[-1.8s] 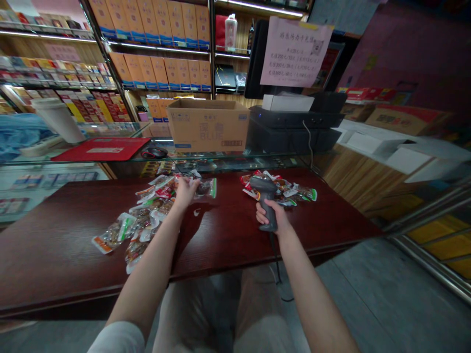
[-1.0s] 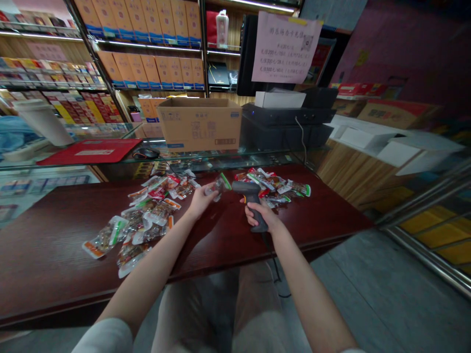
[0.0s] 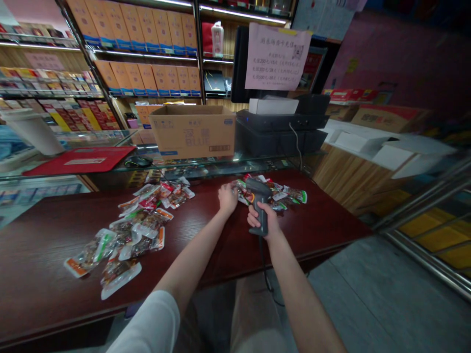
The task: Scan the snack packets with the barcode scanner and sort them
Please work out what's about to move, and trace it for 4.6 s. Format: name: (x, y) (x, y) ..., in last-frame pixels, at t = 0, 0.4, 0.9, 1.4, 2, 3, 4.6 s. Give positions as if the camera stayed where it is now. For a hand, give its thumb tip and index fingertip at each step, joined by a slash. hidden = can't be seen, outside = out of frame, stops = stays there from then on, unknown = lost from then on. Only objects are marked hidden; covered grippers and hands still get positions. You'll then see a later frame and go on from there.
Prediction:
left hand: (236, 189)/(236, 187) (245, 188)/(241, 176) (253, 198)/(255, 186) unknown

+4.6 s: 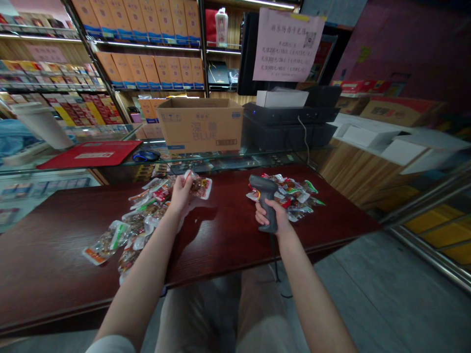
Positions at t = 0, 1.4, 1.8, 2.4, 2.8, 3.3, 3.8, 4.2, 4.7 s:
gray handheld barcode scanner: (266, 196) (258, 202) (256, 205) (288, 197) (307, 194) (301, 200) (301, 202) (302, 202) (310, 203)
orange-edged snack packet: (199, 187) (213, 187) (213, 187) (229, 184) (256, 184) (257, 187) hidden hidden hidden
clear brown snack packet: hidden hidden hidden (189, 192) (189, 192) (189, 192) (195, 189) (202, 194) (207, 195)
left hand: (192, 176)/(189, 180) (206, 192)/(212, 194) (204, 192)/(209, 193) (219, 187)/(221, 189) (247, 184)/(248, 183) (251, 190)/(253, 187) (196, 193)/(192, 189) (208, 197)/(200, 191) (211, 199)/(205, 187)
right hand: (264, 200)/(257, 199) (257, 207)/(248, 204) (253, 210)/(248, 208) (283, 201)/(280, 201) (302, 197)/(293, 193) (297, 202)/(285, 197) (296, 203)/(286, 199) (296, 203)/(287, 199) (304, 207)/(294, 200)

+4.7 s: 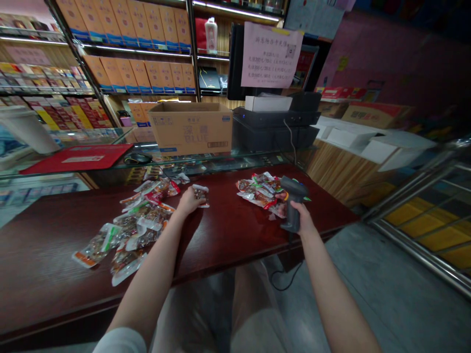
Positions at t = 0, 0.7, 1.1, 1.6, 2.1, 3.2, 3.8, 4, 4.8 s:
gray handheld barcode scanner: (294, 198) (252, 207) (256, 206) (273, 198) (272, 198) (267, 201) (259, 205) stops
clear brown snack packet: (199, 195) (211, 186) (214, 186) (249, 179) (247, 186) hidden hidden hidden hidden
red snack packet: (163, 190) (163, 190) (163, 190) (163, 190) (163, 190) (184, 183) (199, 189) (200, 191) (212, 189)
left hand: (203, 199)/(197, 188) (211, 186)/(208, 176) (214, 188)/(212, 178) (245, 185)/(246, 176) (248, 188)/(247, 184) (192, 189)/(184, 183) (196, 184)/(206, 185) (201, 188)/(206, 187) (213, 200)/(210, 183)
right hand: (289, 201)/(280, 196) (248, 210)/(244, 208) (250, 210)/(247, 207) (269, 201)/(267, 200) (268, 201)/(265, 200) (263, 204)/(260, 202) (255, 209)/(249, 206) stops

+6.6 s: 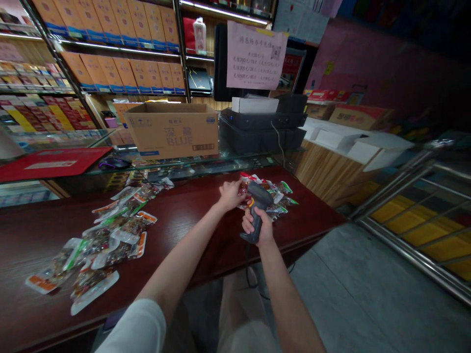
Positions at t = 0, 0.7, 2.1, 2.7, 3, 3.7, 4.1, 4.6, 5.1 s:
gray handheld barcode scanner: (258, 206) (252, 207) (238, 217) (238, 216) (254, 208) (253, 207) (251, 209) (250, 208) (241, 214)
orange-and-white snack packet: hidden (146, 190) (189, 200) (191, 200) (207, 190) (225, 191) (220, 192) stops
green-and-white snack packet: hidden hidden (157, 187) (157, 187) (157, 187) (157, 187) (161, 185) (171, 196) (177, 195)
left hand: (247, 195)/(243, 182) (165, 191)/(161, 186) (199, 208)/(198, 191) (202, 210)/(200, 189) (216, 196)/(215, 182) (221, 188)/(222, 184) (169, 193)/(161, 187) (172, 201)/(166, 192) unknown
right hand: (254, 208)/(249, 206) (248, 210)/(245, 208) (234, 220)/(230, 217) (234, 220)/(231, 217) (251, 210)/(246, 207) (249, 211)/(244, 208) (247, 211)/(243, 209) (246, 212)/(243, 211) (237, 218)/(233, 215)

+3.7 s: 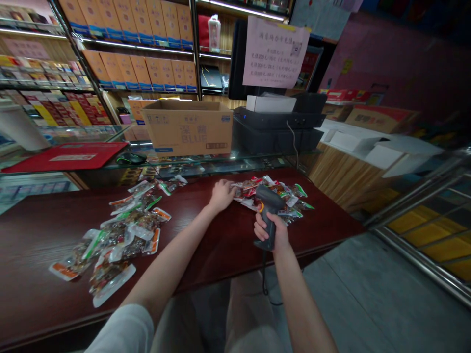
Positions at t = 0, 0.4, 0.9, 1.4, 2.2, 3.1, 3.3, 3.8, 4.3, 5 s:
gray handheld barcode scanner: (269, 210) (267, 211) (265, 211) (256, 216) (253, 217) (265, 213) (263, 212) (261, 212) (260, 214) (259, 215)
green-and-white snack packet: (173, 184) (175, 181) (184, 194) (191, 193) (208, 191) (220, 200) (223, 198) (235, 198) hidden hidden
left hand: (234, 188)/(234, 184) (181, 190)/(174, 183) (184, 198)/(178, 189) unknown
right hand: (265, 213)/(260, 210) (263, 213)/(258, 211) (262, 214)/(258, 213) (252, 220)/(247, 216) (248, 222)/(243, 219) (259, 216)/(254, 211) (257, 216)/(253, 211) (256, 216)/(251, 211) (255, 218)/(250, 212) (254, 219)/(249, 214)

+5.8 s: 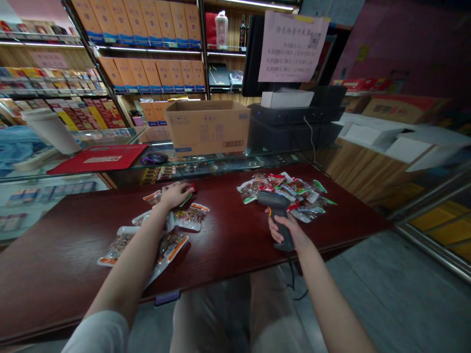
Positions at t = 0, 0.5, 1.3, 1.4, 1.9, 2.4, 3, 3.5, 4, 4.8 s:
gray handheld barcode scanner: (277, 213) (272, 212) (250, 207) (253, 207) (260, 206) (260, 205) (260, 206) (268, 202) (276, 198) (276, 198)
clear snack packet with orange stripe: (193, 216) (221, 222) (226, 218) (226, 218) (229, 210) (225, 192) (227, 194) (233, 194) (251, 190) (250, 194)
bunch of assorted snack packets: (166, 222) (193, 225) (192, 222) (193, 219) (191, 212) stops
left hand: (193, 189)/(192, 187) (219, 189)/(218, 187) (212, 223)/(213, 211) (215, 217)/(214, 210) (232, 218)/(221, 209) (226, 199)/(224, 190) (226, 202)/(224, 189) (229, 200)/(227, 192) (246, 196)/(245, 187) (243, 197)/(241, 193)
right hand: (274, 217)/(269, 213) (268, 215)/(263, 211) (247, 211)/(240, 210) (251, 211)/(244, 210) (256, 209)/(251, 206) (257, 208)/(252, 205) (255, 209)/(252, 208) (264, 204)/(258, 202) (272, 201)/(265, 199) (274, 201)/(267, 200)

